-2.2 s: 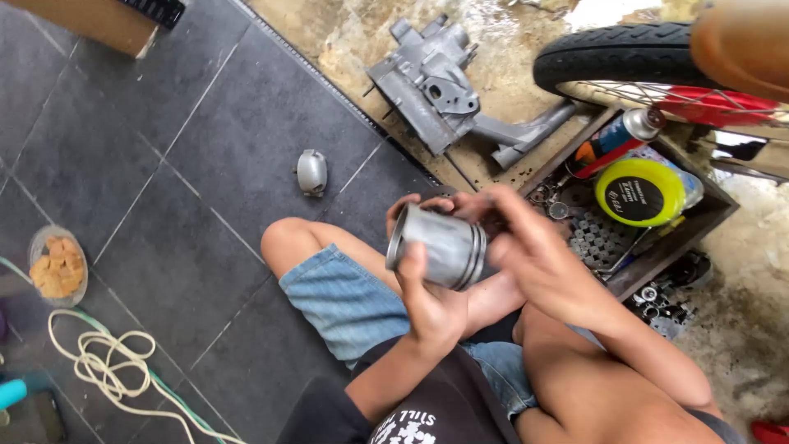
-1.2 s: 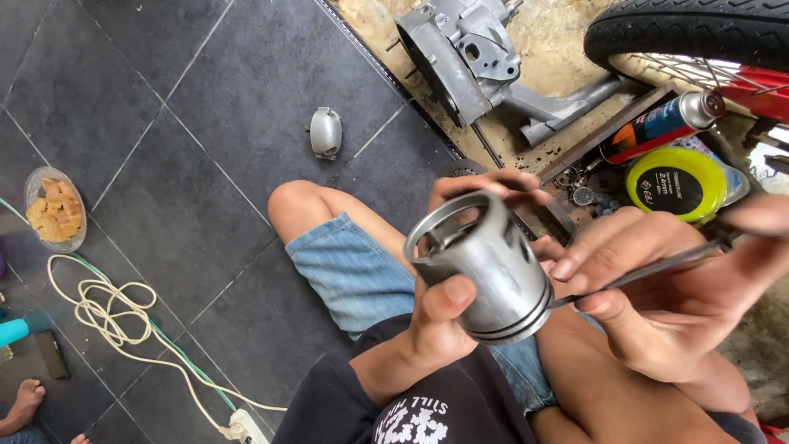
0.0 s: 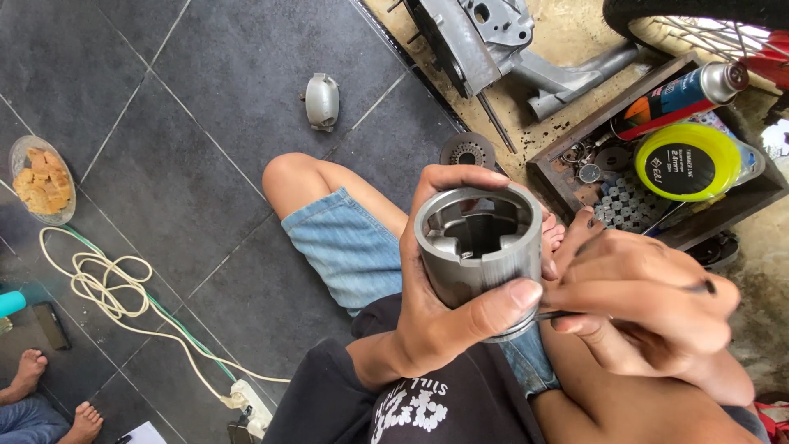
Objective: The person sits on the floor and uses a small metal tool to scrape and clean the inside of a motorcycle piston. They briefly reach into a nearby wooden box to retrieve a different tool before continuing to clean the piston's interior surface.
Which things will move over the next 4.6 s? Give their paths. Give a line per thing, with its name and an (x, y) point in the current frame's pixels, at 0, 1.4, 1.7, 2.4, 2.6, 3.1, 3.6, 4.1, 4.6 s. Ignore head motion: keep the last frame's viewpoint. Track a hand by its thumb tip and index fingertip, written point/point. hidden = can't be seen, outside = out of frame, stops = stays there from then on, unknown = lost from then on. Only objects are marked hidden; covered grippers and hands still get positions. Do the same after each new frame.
silver metal piston: (481, 259) (504, 243) (504, 247) (519, 237) (522, 243) (561, 235) (621, 216) (616, 227) (643, 232)
long dark metal nail: (623, 302) (630, 311) (623, 312) (624, 310) (636, 308) (652, 312) (681, 328) (697, 321) (713, 332)
left hand: (532, 288)/(498, 188) (562, 271)/(520, 183) (562, 268)/(518, 187) (581, 261)/(526, 178) (581, 267)/(537, 177) (623, 260)/(578, 174) (694, 246)/(638, 158) (692, 257)/(646, 155) (723, 284)/(672, 172)
right hand: (566, 319)/(553, 292) (570, 308)/(583, 310) (564, 309)/(581, 309) (560, 307)/(564, 304) (576, 301)/(590, 303) (590, 298)/(599, 303) (603, 298)/(616, 306) (633, 298)/(633, 309) (631, 311)/(646, 324)

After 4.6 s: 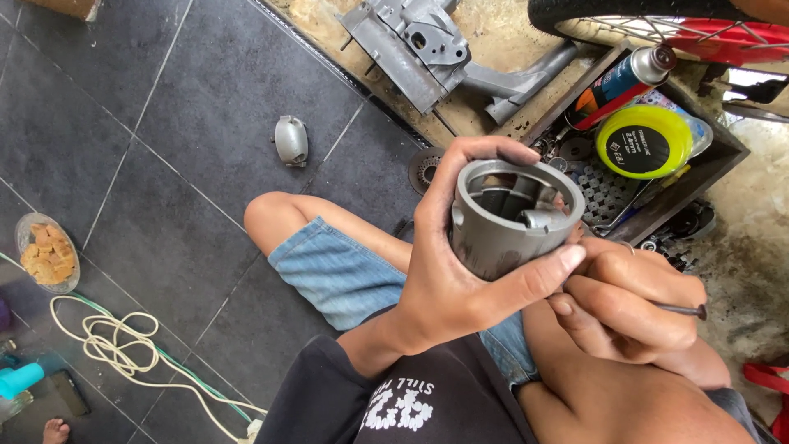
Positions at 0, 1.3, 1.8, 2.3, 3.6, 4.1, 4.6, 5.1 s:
silver metal piston: (513, 221) (519, 229) (522, 232) (524, 217) (506, 214) (501, 216) stops
long dark metal nail: (632, 300) (633, 299) (636, 303) (619, 302) (618, 284) (613, 282) (639, 271) (638, 261)
left hand: (574, 255)/(528, 167) (588, 256)/(534, 161) (568, 250)/(543, 163) (587, 242)/(539, 157) (579, 238)/(515, 149) (573, 244)/(509, 155) (563, 239)/(498, 157) (562, 241)/(501, 157)
right hand: (561, 291)/(579, 302) (568, 299)/(602, 290) (569, 287)/(596, 302) (569, 273)/(584, 300) (550, 303)/(553, 288) (564, 293)/(654, 280) (590, 277)/(709, 257) (574, 279)/(678, 239)

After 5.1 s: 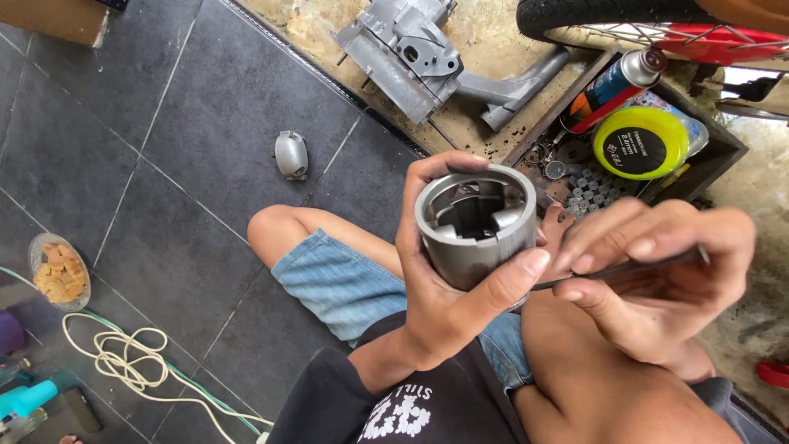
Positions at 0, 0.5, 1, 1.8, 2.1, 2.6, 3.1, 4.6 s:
silver metal piston: (478, 229) (459, 231) (467, 222) (469, 219) (424, 211) (421, 210) (437, 224) (498, 155)
long dark metal nail: (620, 270) (597, 268) (597, 256) (613, 254) (526, 228) hidden hidden hidden
left hand: (539, 253)/(481, 173) (521, 245)/(451, 178) (537, 227)/(463, 174) (539, 216)/(456, 170) (478, 206)/(412, 176) (447, 197)/(390, 174) (464, 217)/(404, 176) (524, 151)/(468, 96)
right hand: (561, 288)/(657, 248) (580, 270)/(670, 273) (565, 261)/(649, 251) (560, 245)/(657, 256) (493, 250)/(547, 231) (474, 237)/(509, 232) (466, 248)/(511, 240) (574, 222)/(589, 192)

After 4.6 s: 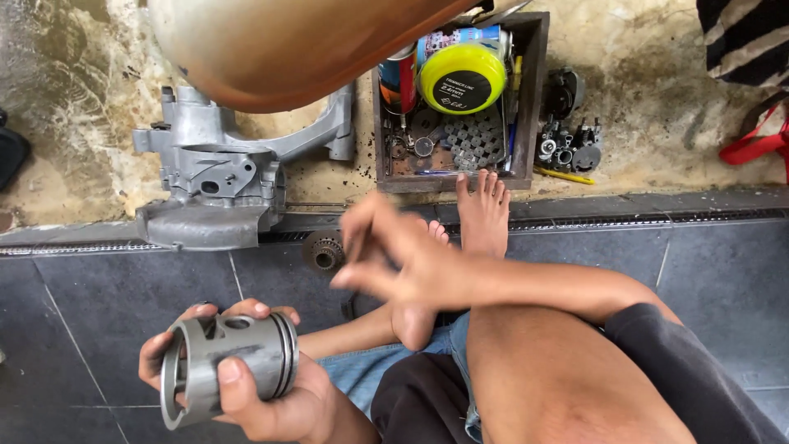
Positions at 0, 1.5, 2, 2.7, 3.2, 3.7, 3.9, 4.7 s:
silver metal piston: (229, 366) (306, 254) (293, 270) (292, 283) (277, 285) (265, 281) (265, 274) (264, 271)
neon yellow round spool pack: (462, 80) (462, 94) (543, 106) (599, 145) (575, 169) (557, 167) stops
left hand: (235, 361)/(167, 334) (298, 248)/(285, 218) (283, 264)/(272, 231) (282, 280)/(269, 247) (267, 280)/(255, 254) (257, 276)/(245, 248) (256, 270)/(245, 242) (256, 266)/(245, 238)
right hand: (445, 215)/(436, 180) (464, 130)/(488, 111) (539, 136)/(549, 126) (599, 161)/(620, 164) (590, 183)/(598, 187) (622, 111)/(634, 123) (504, 116)/(509, 122) (434, 142)/(405, 148)

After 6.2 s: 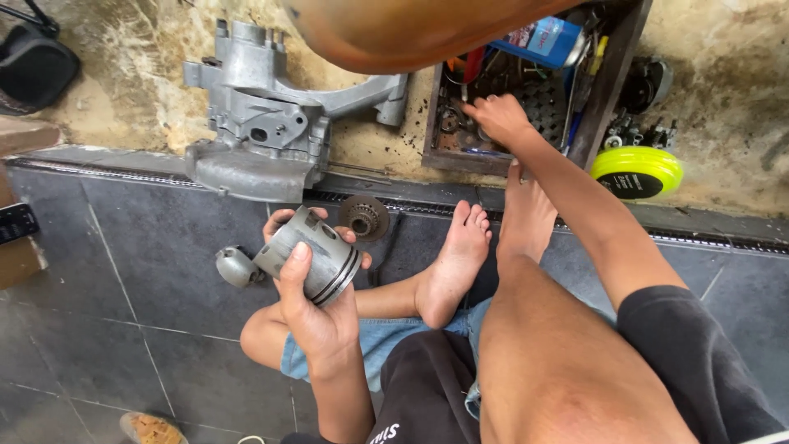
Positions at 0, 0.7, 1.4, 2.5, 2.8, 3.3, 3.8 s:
red, orange and blue gas can: (465, 67) (465, 67) (465, 67) (484, 64) (585, 91) (517, 111) (516, 128)
right hand: (481, 114)/(468, 109) (480, 112)/(468, 106) (503, 102)/(479, 93) (469, 39)/(502, 19) (573, 90)/(614, 69) (525, 96)/(539, 118) (532, 127)/(540, 155)

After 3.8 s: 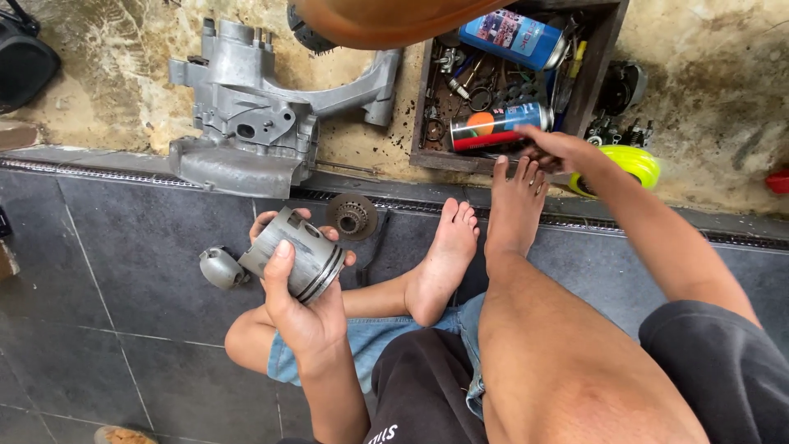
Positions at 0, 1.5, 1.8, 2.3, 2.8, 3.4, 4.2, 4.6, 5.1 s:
silver metal piston: (293, 255) (301, 252) (302, 257) (304, 260) (313, 257) (297, 260) (293, 253) (297, 253) (290, 249)
red, orange and blue gas can: (501, 127) (481, 130) stops
light blue gas can: (514, 38) (514, 38) (514, 38) (514, 38) (514, 38) (515, 31) (512, 96) (509, 105) (515, 102)
left hand: (286, 247)/(271, 219) (299, 241)/(286, 215) (301, 245)/(287, 218) (304, 249)/(289, 222) (313, 246)/(298, 219) (294, 249)/(283, 222) (289, 242)/(282, 218) (292, 243)/(279, 215) (286, 237)/(278, 213)
right hand: (516, 128)/(524, 156) (493, 85)/(500, 85) (493, 87)/(493, 81) (500, 74)/(502, 75) (510, 62)/(513, 65) (519, 56)/(539, 10) (524, 120)/(536, 76) (521, 131)/(530, 88) (484, 52)/(491, 41)

